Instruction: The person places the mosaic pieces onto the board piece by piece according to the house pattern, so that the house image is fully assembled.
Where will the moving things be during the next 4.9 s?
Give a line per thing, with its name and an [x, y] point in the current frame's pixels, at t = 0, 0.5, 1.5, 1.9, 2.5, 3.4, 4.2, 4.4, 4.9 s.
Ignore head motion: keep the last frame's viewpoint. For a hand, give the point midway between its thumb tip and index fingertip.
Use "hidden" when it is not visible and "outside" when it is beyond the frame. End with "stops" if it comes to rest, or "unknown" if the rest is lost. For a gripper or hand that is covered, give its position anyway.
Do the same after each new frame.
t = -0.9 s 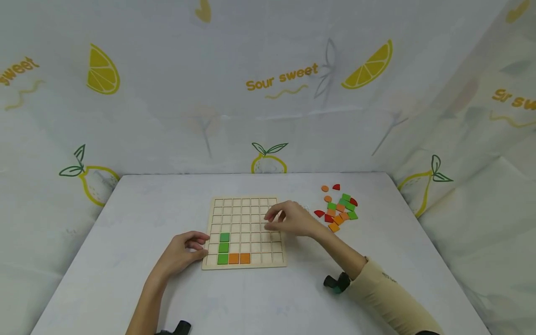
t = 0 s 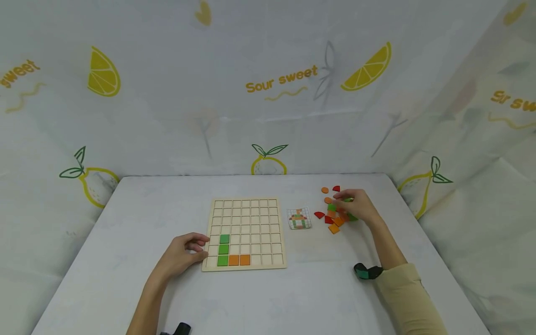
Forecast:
light green square tile: [332, 207] [332, 208] [330, 207] [330, 207] [316, 205] [269, 229] [255, 238] stops
right hand: [340, 201] [342, 207] [337, 209] [338, 209] [324, 208] [275, 232] [262, 241] [262, 241] [280, 226]

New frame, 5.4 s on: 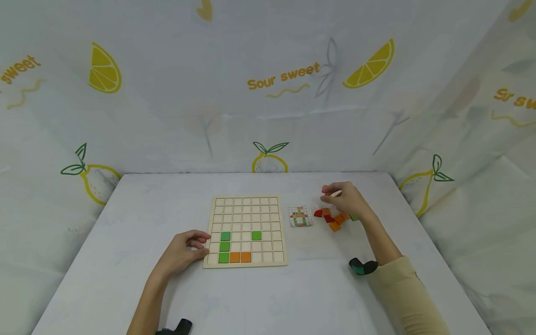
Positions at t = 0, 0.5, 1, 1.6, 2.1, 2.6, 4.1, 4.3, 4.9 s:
light green square tile: [347, 196] [347, 196] [347, 197] [347, 197] [346, 196] [318, 195] [257, 246] stops
right hand: [329, 197] [355, 195] [356, 197] [354, 198] [354, 197] [326, 200] [263, 250] [263, 250] [271, 247]

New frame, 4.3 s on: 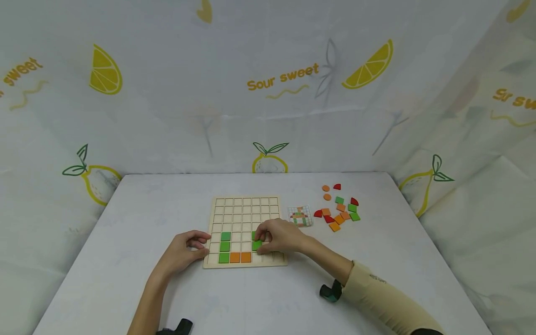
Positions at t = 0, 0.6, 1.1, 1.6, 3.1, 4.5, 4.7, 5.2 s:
darker green square tile: [339, 200] [339, 200] [339, 200] [339, 200] [338, 200] [289, 224] [276, 236] [259, 256]
right hand: [263, 250] [271, 247] [301, 219] [342, 200] [345, 202] [297, 228] [284, 240] [268, 259]

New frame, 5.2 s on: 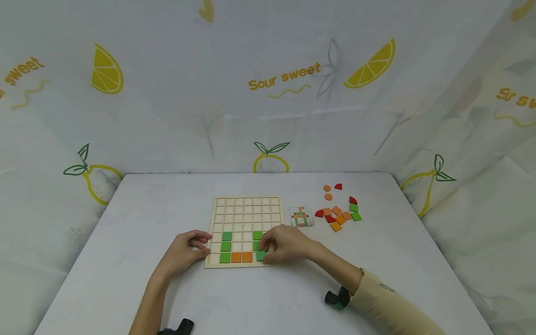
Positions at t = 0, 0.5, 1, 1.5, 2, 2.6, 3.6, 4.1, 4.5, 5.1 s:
orange square tile: [337, 210] [337, 210] [337, 210] [337, 210] [337, 210] [337, 210] [336, 211] [332, 206] [313, 206] [273, 211]
right hand: [269, 259] [266, 260] [272, 254] [289, 239] [326, 215] [342, 209] [341, 213] [337, 209] [319, 209] [277, 214]

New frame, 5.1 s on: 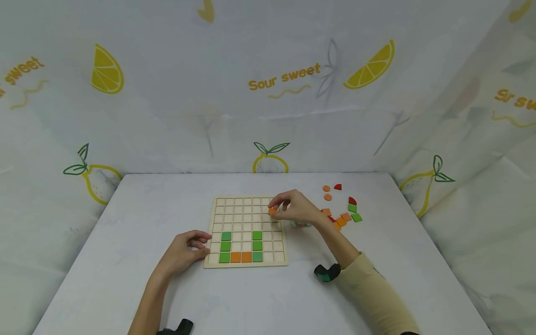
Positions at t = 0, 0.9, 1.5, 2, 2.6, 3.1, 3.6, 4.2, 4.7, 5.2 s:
orange square tile: [272, 211] [230, 224] stops
right hand: [277, 214] [234, 227] [232, 229] [232, 227] [238, 224] [267, 208] [316, 200] [334, 211] stops

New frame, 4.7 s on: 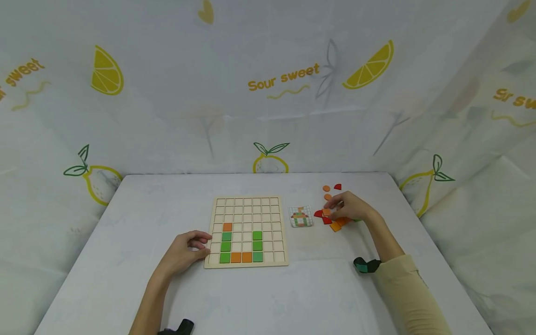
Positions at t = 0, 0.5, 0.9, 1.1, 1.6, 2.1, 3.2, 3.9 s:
orange square tile: [327, 212] [327, 212] [326, 212] [326, 211] [310, 205] [283, 210] [240, 226] [237, 227]
right hand: [333, 214] [334, 215] [334, 215] [334, 214] [317, 209] [289, 212] [245, 229] [243, 230]

